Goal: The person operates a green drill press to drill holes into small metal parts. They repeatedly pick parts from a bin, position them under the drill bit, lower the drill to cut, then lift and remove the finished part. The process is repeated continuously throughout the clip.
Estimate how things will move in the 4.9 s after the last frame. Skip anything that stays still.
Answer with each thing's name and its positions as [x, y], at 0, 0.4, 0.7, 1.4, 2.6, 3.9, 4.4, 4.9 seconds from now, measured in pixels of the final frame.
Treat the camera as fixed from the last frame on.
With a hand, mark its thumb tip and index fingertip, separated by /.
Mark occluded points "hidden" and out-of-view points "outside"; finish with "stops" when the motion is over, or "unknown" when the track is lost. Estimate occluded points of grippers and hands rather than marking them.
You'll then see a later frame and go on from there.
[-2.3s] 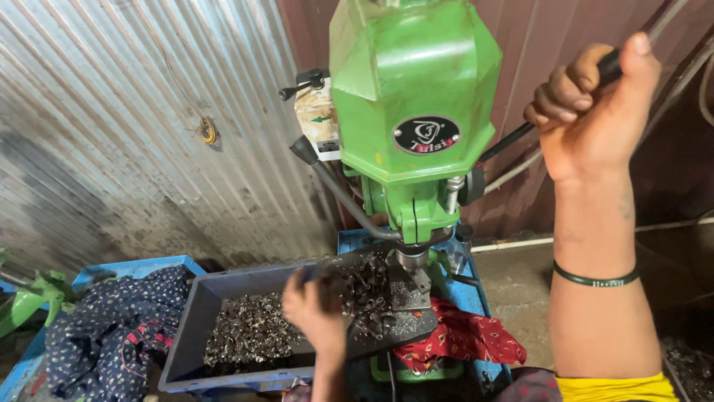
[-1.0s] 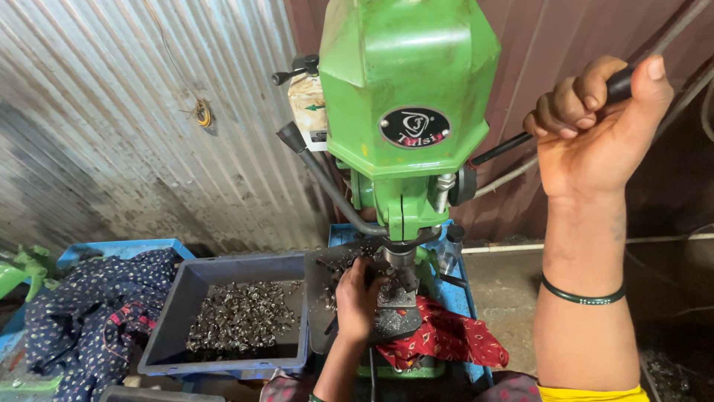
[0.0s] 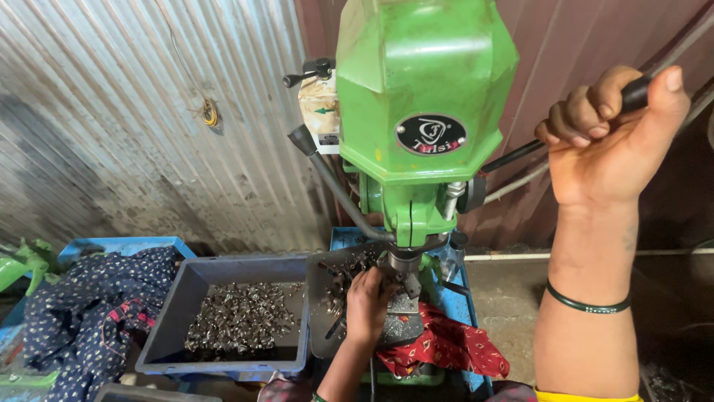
black drill press feed lever: [551, 136] [554, 145] [555, 147] [558, 179] [553, 230] [560, 144] [557, 237] [568, 182]
left hand: [396, 285]/[381, 281] [396, 283]/[383, 281] [397, 284]/[380, 281] [388, 290]/[381, 287] [353, 274]/[338, 258] [392, 287]/[388, 276] stops
right hand: [677, 95]/[611, 144] [700, 104]/[617, 151] [683, 118]/[616, 163] [681, 181]/[612, 210] [670, 286]/[609, 277] [686, 102]/[619, 150] [658, 289]/[609, 287] [701, 176]/[628, 202]

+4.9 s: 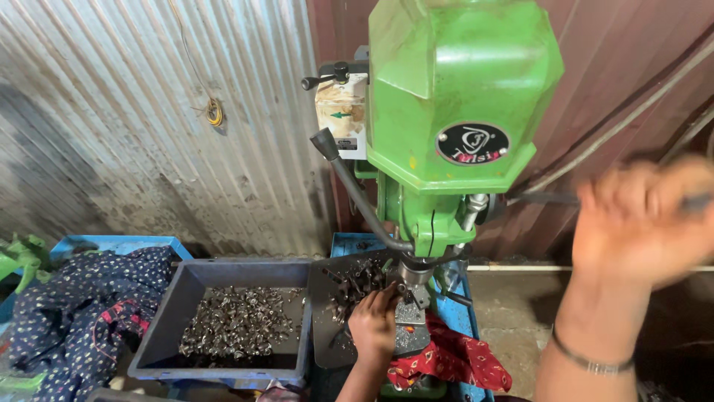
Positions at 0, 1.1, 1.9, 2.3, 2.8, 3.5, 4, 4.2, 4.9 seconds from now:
black drill press feed lever: [589, 200] [583, 147] [585, 151] [587, 150] [587, 151] [577, 251] [598, 192] [585, 137] [584, 209]
left hand: [397, 299]/[394, 284] [348, 320]/[339, 301] [389, 296]/[379, 285] [396, 307]/[387, 293] [398, 300]/[391, 293] [390, 297]/[391, 286] [401, 302]/[396, 297] [396, 287]/[393, 292] [396, 289]/[395, 299]
right hand: outside/[653, 223] [689, 111]/[642, 144] outside/[643, 155] outside/[645, 158] outside/[646, 156] [694, 313]/[626, 308] outside/[659, 218] outside/[648, 130] outside/[651, 241]

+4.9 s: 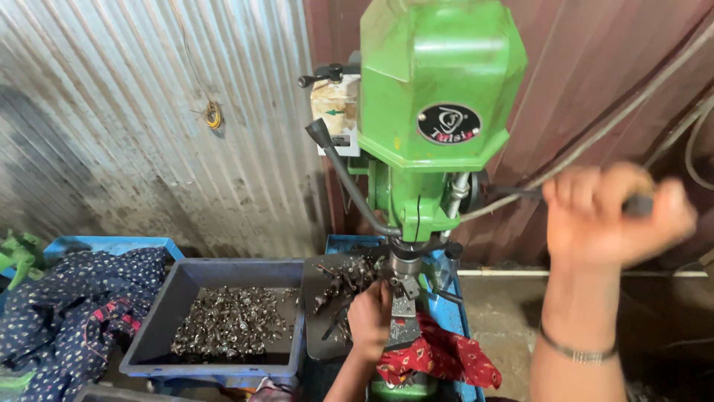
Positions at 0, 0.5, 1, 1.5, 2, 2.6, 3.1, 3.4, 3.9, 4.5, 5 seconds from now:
black drill press feed lever: [553, 195] [541, 122] [540, 122] [556, 184] [556, 174] [545, 233] [553, 150] [553, 149] [553, 151] [554, 152] [546, 231]
left hand: [385, 282]/[385, 293] [373, 290]/[371, 283] [385, 290]/[382, 282] [387, 288]/[381, 280] [382, 284]/[381, 275] [355, 295]/[353, 274] [342, 283]/[338, 275] [315, 295]/[298, 277] [335, 296]/[324, 283] [396, 288]/[384, 269] [389, 289]/[383, 278]
right hand: [678, 187]/[613, 223] [633, 40]/[589, 98] [636, 45]/[592, 103] [687, 182]/[608, 205] [674, 157]/[609, 194] [656, 283]/[592, 277] [673, 127]/[604, 163] [655, 112]/[603, 154] [645, 118]/[604, 159] [683, 120]/[603, 163] [658, 271]/[594, 275]

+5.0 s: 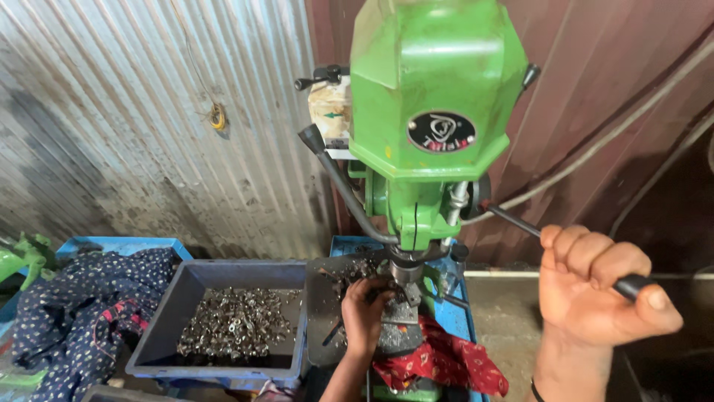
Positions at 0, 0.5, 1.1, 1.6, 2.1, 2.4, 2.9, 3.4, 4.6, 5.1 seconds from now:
black drill press feed lever: [551, 239] [558, 234] [564, 153] [563, 154] [555, 239] [559, 241] [568, 154] [565, 154] [567, 174] [555, 240]
left hand: [390, 294]/[384, 283] [384, 288]/[382, 285] [376, 298]/[375, 288] [386, 297]/[382, 287] [384, 291]/[378, 276] [374, 291]/[366, 275] [329, 283]/[315, 273] [345, 286]/[333, 272] [393, 294]/[383, 280] [389, 294]/[383, 284]
right hand: [672, 285]/[603, 286] [688, 280]/[609, 274] [689, 108]/[621, 152] [694, 114]/[623, 159] [668, 295]/[613, 286] [678, 300]/[616, 286] [653, 105]/[631, 137] [652, 108]/[628, 139] [707, 170]/[622, 198] [675, 300]/[610, 282]

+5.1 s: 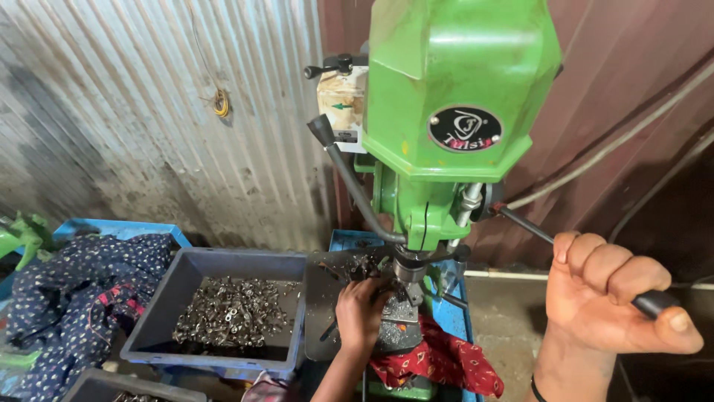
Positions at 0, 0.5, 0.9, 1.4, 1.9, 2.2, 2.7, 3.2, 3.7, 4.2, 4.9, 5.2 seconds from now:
black drill press feed lever: [564, 247] [576, 225] [579, 156] [581, 173] [578, 197] [563, 245] [580, 216] [578, 136] stops
left hand: [388, 292]/[383, 282] [383, 288]/[381, 280] [373, 295]/[373, 284] [383, 296]/[382, 284] [386, 290]/[386, 281] [378, 295]/[379, 279] [392, 340]/[390, 322] [344, 285]/[343, 281] [370, 295]/[368, 283] [358, 326]/[356, 309] [377, 287]/[373, 276] [397, 294]/[389, 281]
right hand: [690, 316]/[620, 293] outside/[645, 260] outside/[651, 155] outside/[651, 186] outside/[643, 224] [689, 311]/[615, 293] [701, 229]/[639, 251] [690, 86]/[637, 138] [657, 78]/[639, 132] [640, 82]/[636, 133] [710, 80]/[635, 143] [713, 79]/[633, 141]

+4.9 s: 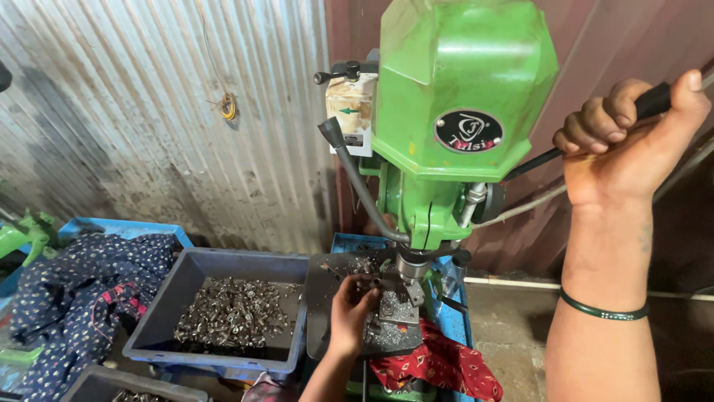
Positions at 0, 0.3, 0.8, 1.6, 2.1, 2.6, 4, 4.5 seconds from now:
black drill press feed lever: [573, 144] [572, 145] [562, 241] [578, 165] [572, 146] [574, 209] [580, 157] [578, 159]
left hand: [379, 288]/[375, 278] [398, 296]/[391, 283] [392, 294]/[385, 281] [386, 285]/[382, 288] [377, 296]/[372, 283] [388, 289]/[383, 279] [361, 303]/[345, 292] [390, 303]/[383, 278]
right hand: [699, 91]/[629, 150] [701, 90]/[627, 148] [690, 282]/[616, 287] outside/[640, 176] [704, 90]/[629, 146] outside/[637, 243] outside/[631, 170] outside/[631, 172]

